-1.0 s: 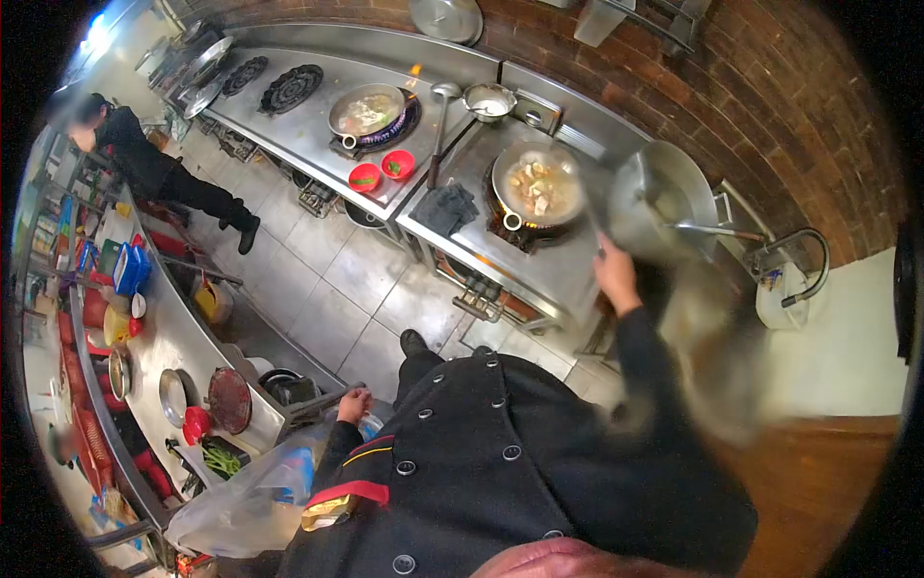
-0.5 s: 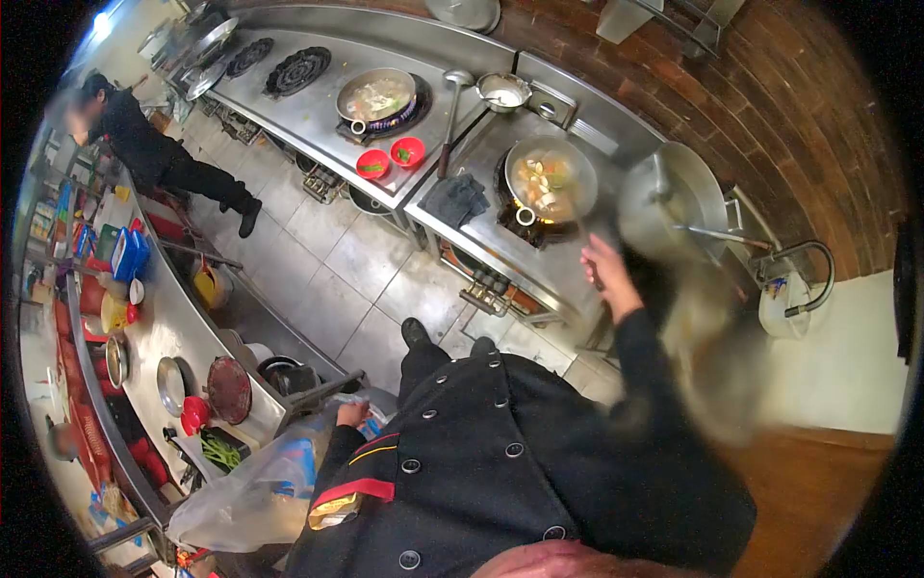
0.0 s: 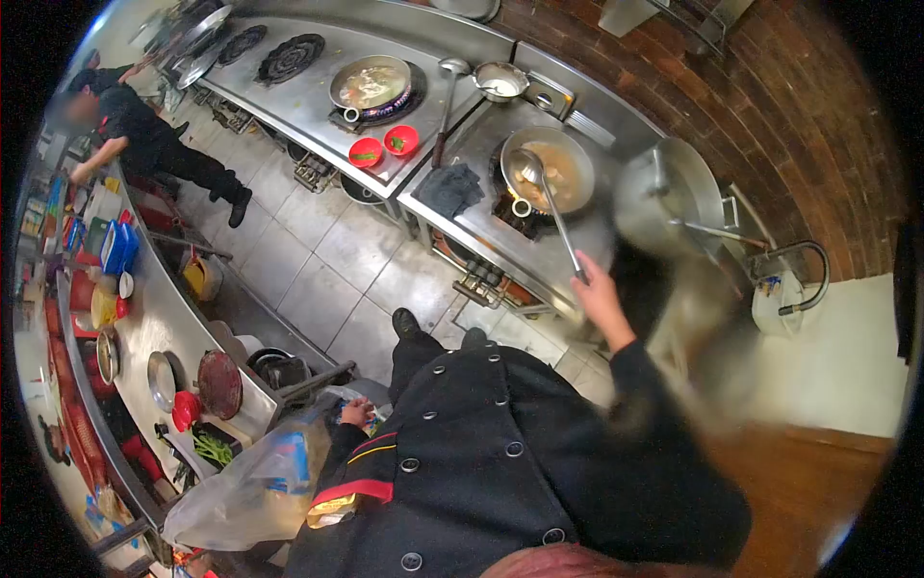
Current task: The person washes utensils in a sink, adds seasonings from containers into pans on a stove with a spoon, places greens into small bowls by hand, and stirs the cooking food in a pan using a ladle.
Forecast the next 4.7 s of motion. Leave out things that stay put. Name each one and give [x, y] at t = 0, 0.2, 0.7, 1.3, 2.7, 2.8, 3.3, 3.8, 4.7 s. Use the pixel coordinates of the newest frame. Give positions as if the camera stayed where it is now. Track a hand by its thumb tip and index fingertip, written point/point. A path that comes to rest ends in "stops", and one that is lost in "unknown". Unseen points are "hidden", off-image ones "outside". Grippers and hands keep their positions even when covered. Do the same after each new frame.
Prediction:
long-handled metal ladle: [554, 214] [552, 219] [590, 191] [595, 199] [576, 227] [572, 235] [606, 205] [559, 236] [587, 218]
right hand: [575, 278]/[580, 249] [564, 282]/[568, 258] [587, 243]/[597, 222] [595, 247]/[605, 224] [583, 278]/[589, 260] [585, 272]/[585, 259] [604, 280]/[617, 253] [574, 300]/[580, 273] [585, 278]/[596, 255]

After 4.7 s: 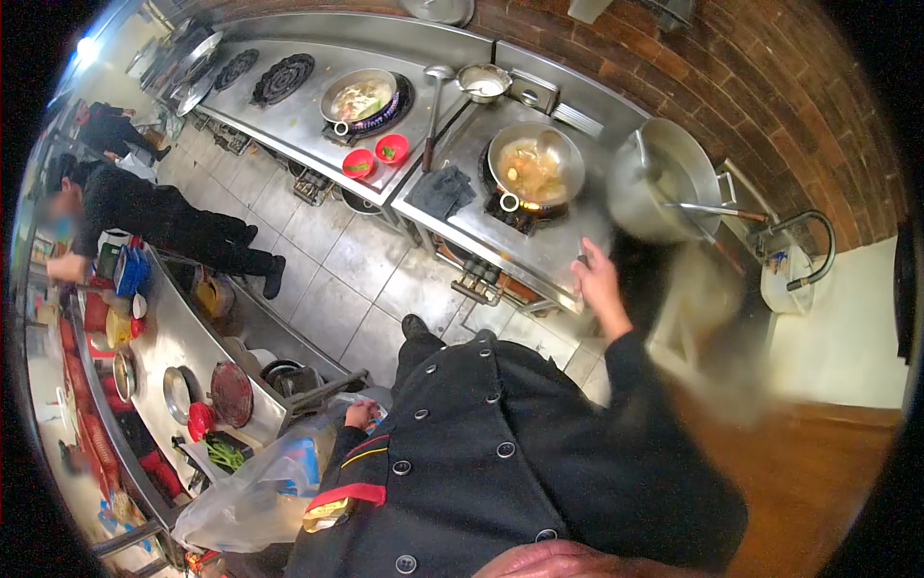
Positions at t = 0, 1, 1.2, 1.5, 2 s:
long-handled metal ladle: [572, 205] [558, 218] [574, 196] [556, 199] [561, 207]

